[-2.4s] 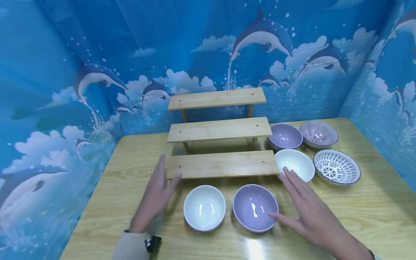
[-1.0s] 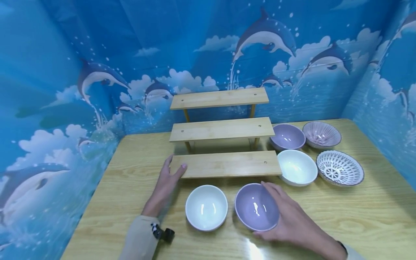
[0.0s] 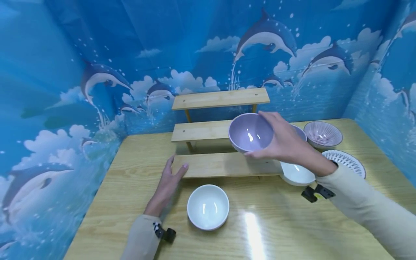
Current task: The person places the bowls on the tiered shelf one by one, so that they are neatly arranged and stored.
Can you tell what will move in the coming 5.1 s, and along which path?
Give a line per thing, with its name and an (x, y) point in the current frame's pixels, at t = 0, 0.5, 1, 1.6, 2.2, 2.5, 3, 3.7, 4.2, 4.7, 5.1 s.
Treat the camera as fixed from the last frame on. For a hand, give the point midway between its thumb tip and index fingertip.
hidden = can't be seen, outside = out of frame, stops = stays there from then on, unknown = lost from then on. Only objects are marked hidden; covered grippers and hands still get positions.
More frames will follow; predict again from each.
plain purple bowl: (251, 134) (234, 100) (217, 92) (205, 91) stops
right hand: (252, 132) (236, 98) (220, 88) (207, 89) (206, 88) (215, 91) (233, 116) (243, 180) (228, 204) (213, 207) (211, 207)

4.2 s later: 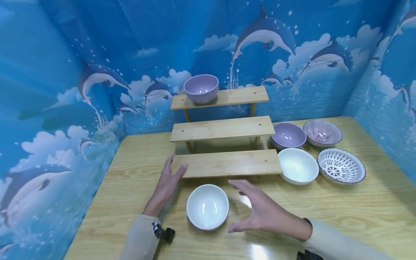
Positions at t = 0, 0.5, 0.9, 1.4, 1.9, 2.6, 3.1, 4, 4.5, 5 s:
plain white bowl: (207, 207) (207, 207) (208, 207) (209, 206) (230, 187) (258, 121) (253, 95) (241, 86) stops
right hand: (227, 204) (212, 207) (210, 207) (212, 205) (233, 188) (261, 119) (254, 91) (245, 80) (247, 79) (280, 85)

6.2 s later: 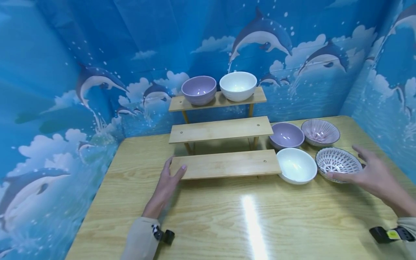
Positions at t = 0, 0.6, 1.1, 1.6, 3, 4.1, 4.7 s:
white bowl with dark pattern: (339, 165) (340, 165) (344, 160) (334, 143) (240, 122) (203, 123) (203, 124)
right hand: (343, 158) (342, 164) (345, 160) (335, 143) (242, 121) (203, 123) (215, 122)

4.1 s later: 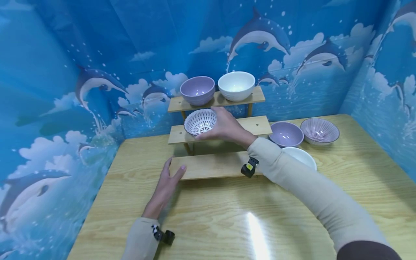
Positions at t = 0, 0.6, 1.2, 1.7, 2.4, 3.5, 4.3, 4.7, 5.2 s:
plain white bowl: (300, 158) (300, 158) (300, 158) (300, 158) (295, 165) (308, 163) (301, 132) (275, 123) (252, 120)
right hand: (202, 123) (213, 122) (254, 125) (288, 149) (297, 166) (313, 163) (306, 130) (279, 120) (255, 118)

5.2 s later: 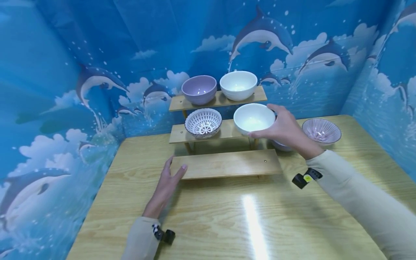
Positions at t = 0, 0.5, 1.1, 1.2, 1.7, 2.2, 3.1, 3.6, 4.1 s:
plain white bowl: (254, 120) (242, 119) stops
right hand: (257, 118) (244, 118) (269, 116) (277, 117) (311, 123) (326, 130) (321, 132) (328, 130) (323, 132)

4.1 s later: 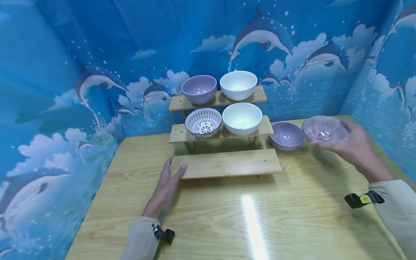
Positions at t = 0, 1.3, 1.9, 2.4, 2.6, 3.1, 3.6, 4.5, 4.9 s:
purple striped bowl: (325, 131) (260, 157) (239, 159) (218, 161) (212, 161) (207, 161) stops
right hand: (323, 132) (262, 155) (241, 158) (220, 160) (213, 160) (210, 160) (247, 153) (295, 140) (288, 136)

